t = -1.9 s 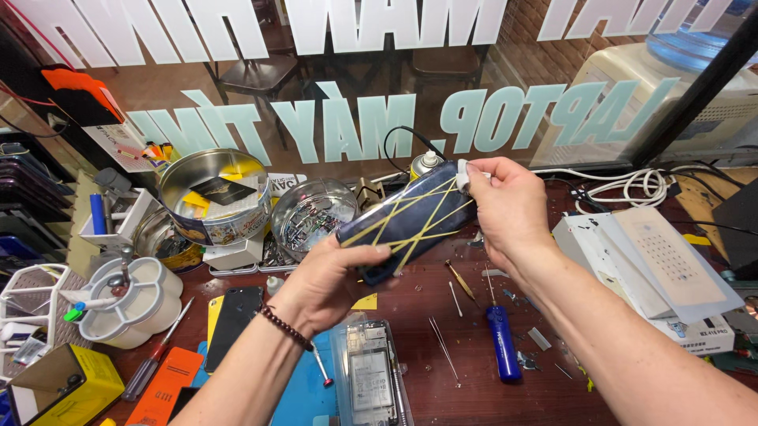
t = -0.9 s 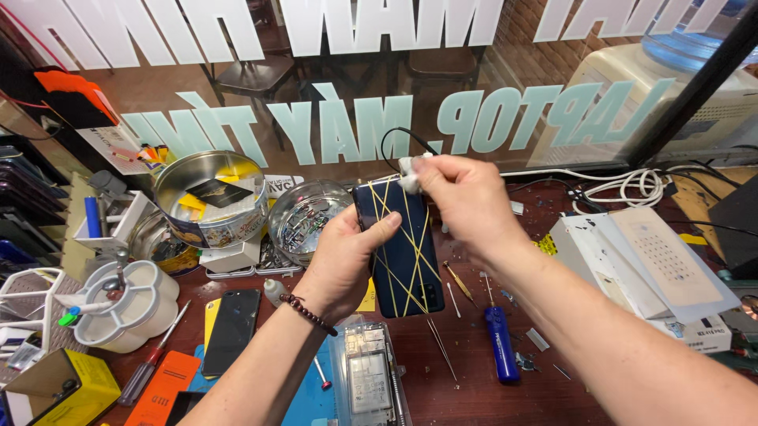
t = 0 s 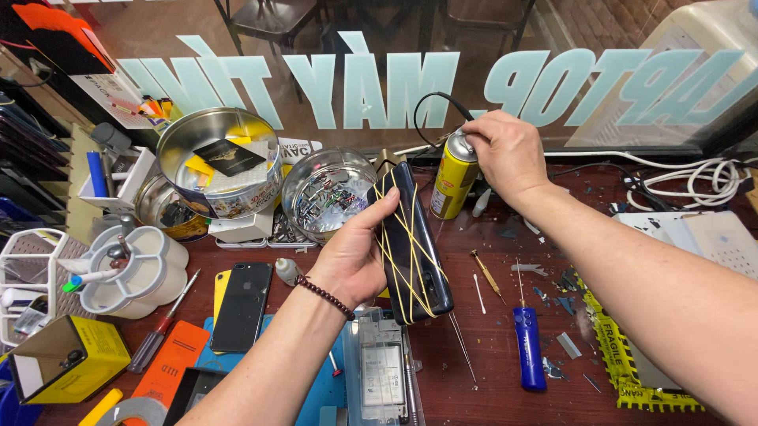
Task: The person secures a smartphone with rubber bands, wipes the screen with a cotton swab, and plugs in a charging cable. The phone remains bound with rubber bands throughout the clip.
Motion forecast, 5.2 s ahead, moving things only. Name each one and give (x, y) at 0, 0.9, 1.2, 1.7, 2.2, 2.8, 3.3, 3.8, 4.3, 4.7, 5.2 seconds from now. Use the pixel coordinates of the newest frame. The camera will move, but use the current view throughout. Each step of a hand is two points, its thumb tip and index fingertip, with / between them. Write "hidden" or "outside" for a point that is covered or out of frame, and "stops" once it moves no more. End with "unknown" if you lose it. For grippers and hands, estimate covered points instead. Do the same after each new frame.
dark blue smartphone bound with yellow rubber bands: (411, 246) (390, 232) (399, 228) (372, 224) (368, 218) (374, 218) (380, 192) (382, 211) (431, 255) (442, 280) (446, 289)
small crumpled white wipe: (467, 137) (398, 202) (404, 186) (411, 244) (423, 224) (461, 216) (458, 220) (479, 207) (487, 203) (509, 186) (475, 176)
left hand: (393, 193)/(405, 198) (374, 184)/(377, 180) (383, 172)/(394, 174) (352, 164)/(366, 169) (342, 162)/(352, 161) (335, 199)/(350, 197) (345, 188)/(365, 181) (351, 186)/(368, 183) (382, 195)/(447, 208) (414, 192)/(490, 228) (432, 194)/(504, 232)
right hand: (469, 135)/(466, 127) (413, 212)/(414, 209) (412, 188)/(413, 189) (424, 229)/(425, 231) (427, 237)/(430, 237) (468, 207)/(461, 208) (469, 220)/(464, 223) (487, 204)/(488, 198) (490, 201)/(484, 198) (516, 182)/(508, 174) (492, 176)/(477, 172)

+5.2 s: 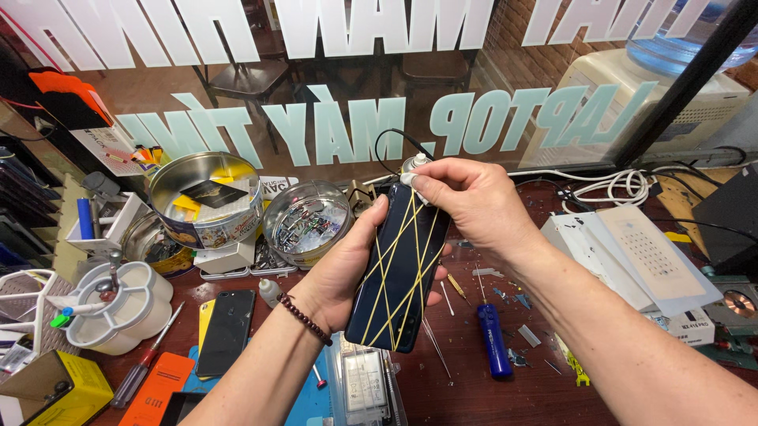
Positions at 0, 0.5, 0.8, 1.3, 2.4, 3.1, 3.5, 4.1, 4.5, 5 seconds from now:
dark blue smartphone bound with yellow rubber bands: (398, 267) (400, 270) (388, 278) (383, 268) (406, 212) (401, 252) (420, 269) (448, 265) (463, 264) (428, 245)
small crumpled white wipe: (411, 180) (416, 171) (383, 205) (396, 197) (416, 171) (430, 182) (445, 198) (473, 234) (494, 253) (504, 268)
left hand: (379, 193)/(438, 220) (388, 198)/(443, 227) (390, 202)/(436, 231) (421, 253)/(422, 223) (410, 252)/(416, 185) (409, 261)/(418, 233) (425, 243)/(429, 235) (445, 233)/(448, 225) (456, 231)/(459, 228) (411, 220)/(424, 217)
right hand: (423, 178)/(413, 177) (421, 165)/(417, 165) (400, 201)/(395, 193) (407, 188)/(404, 189) (430, 165)/(415, 159) (436, 181)/(427, 183) (452, 194)/(443, 196) (480, 229)/(471, 234) (498, 249)/(488, 261) (511, 258)/(498, 267)

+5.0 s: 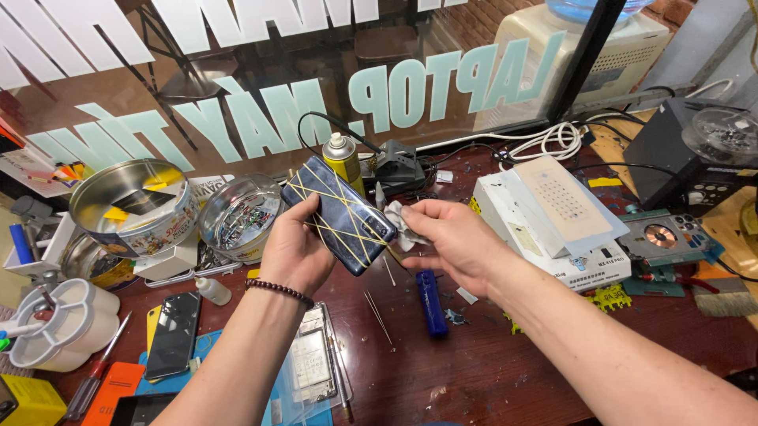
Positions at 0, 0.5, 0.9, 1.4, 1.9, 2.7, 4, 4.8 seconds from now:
dark blue smartphone bound with yellow rubber bands: (339, 215) (311, 216) (339, 221) (340, 259) (332, 231) (315, 209) (308, 217) (285, 218)
small crumpled white wipe: (402, 225) (378, 235) (395, 183) (360, 176) (355, 170) (354, 214) (339, 221) (278, 215)
left hand: (315, 193)/(332, 188) (284, 202)/(296, 198) (276, 204)/(305, 211) (329, 257)/(349, 243) (319, 230)/(335, 213) (300, 201)/(312, 193) (290, 199)/(316, 204) (264, 166)/(292, 183)
right hand: (406, 214)/(397, 225) (386, 222)/(373, 232) (408, 187)/(404, 191) (376, 169)/(365, 181) (375, 169)/(364, 176) (362, 204)/(356, 221) (358, 211)/(357, 217) (303, 221)/(311, 220)

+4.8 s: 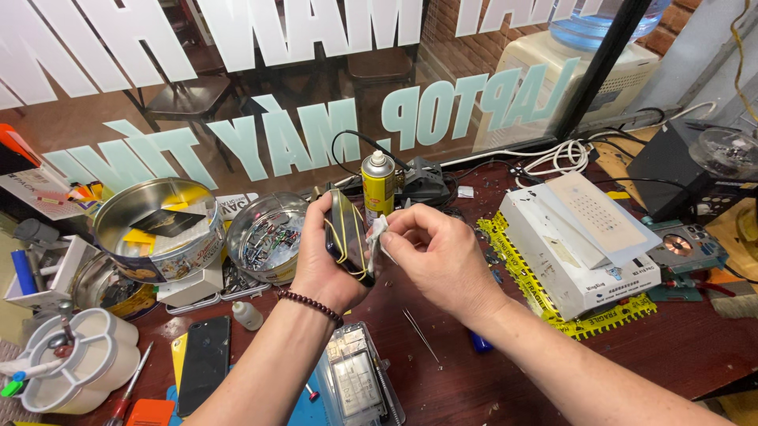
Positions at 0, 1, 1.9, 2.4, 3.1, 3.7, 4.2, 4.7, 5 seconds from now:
dark blue smartphone bound with yellow rubber bands: (348, 237) (367, 225) (397, 215) (404, 217) (367, 224) stops
small crumpled white wipe: (377, 234) (408, 289) (408, 289) (408, 289) hidden hidden hidden hidden hidden
left hand: (327, 186)/(355, 202) (373, 207)/(362, 197) (386, 195)/(394, 173) (385, 196)/(388, 172) (367, 170)/(359, 172) (363, 171)/(362, 174) (364, 169)/(359, 172) (368, 170)/(360, 178) (369, 162)/(367, 175)
right hand: (384, 239)/(388, 239) (382, 254)/(385, 220) (417, 218)/(391, 226) (422, 218)/(393, 227) (386, 244)/(383, 193) (389, 243)/(384, 197) (389, 243)/(382, 199) (392, 243)/(386, 201) (389, 238)/(387, 189)

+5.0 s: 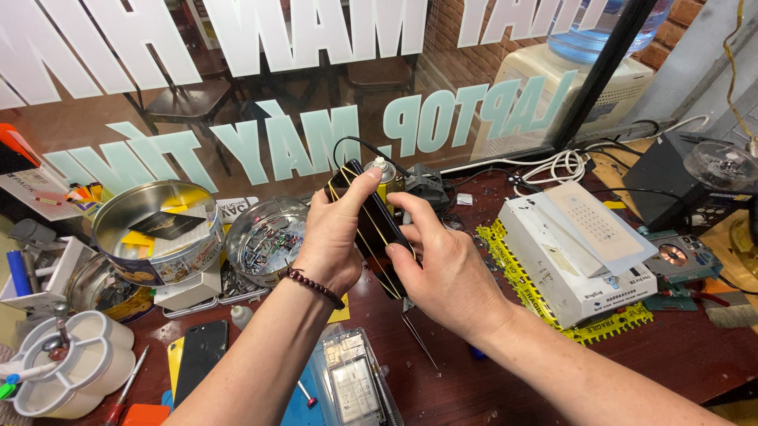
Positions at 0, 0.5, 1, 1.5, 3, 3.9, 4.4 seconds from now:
dark blue smartphone bound with yellow rubber bands: (374, 230) (375, 233) (373, 231) (373, 230) (372, 229) (324, 289) (196, 345)
left hand: (373, 171)/(370, 183) (373, 172)/(363, 184) (371, 174)/(364, 183) (368, 178)/(367, 179) (346, 175)/(349, 177) (287, 258)/(292, 270) (105, 302)/(173, 309)
right hand: (392, 246)/(391, 197) (390, 253)/(386, 206) (390, 252)/(388, 204) (388, 258)/(383, 209) (377, 245)/(355, 234) (329, 273)/(305, 287) (210, 329)/(207, 365)

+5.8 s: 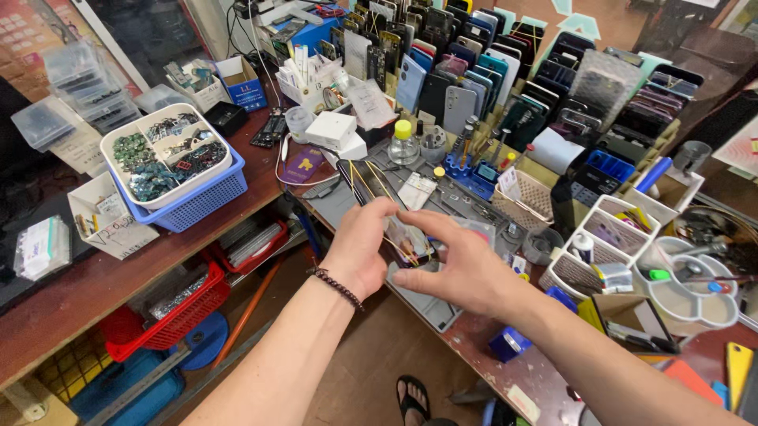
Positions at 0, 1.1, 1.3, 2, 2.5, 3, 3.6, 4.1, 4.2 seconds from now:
dark blue smartphone bound with yellow rubber bands: (384, 211) (414, 103) (402, 103) (387, 75) (351, 39) (378, 32) (375, 34) (379, 41) (377, 47)
black multi-head charging cable: (322, 189) (336, 175) (344, 179) (299, 108) (291, 52) (289, 49) (287, 40) (303, 71) (313, 93)
left hand: (395, 196)/(401, 194) (365, 150)/(359, 164) (352, 199)/(336, 194) (298, 113)/(313, 120) (310, 39)/(317, 58) (309, 46)/(324, 59) (314, 38)/(321, 42) (330, 66)/(332, 74) (337, 84)/(341, 94)
right hand: (403, 265)/(408, 205) (420, 88)/(404, 103) (405, 97)/(390, 104) (388, 62)/(379, 71) (350, 29)/(340, 35) (379, 15)/(377, 23) (381, 15)/(375, 24) (382, 25)/(377, 34) (380, 30)/(378, 38)

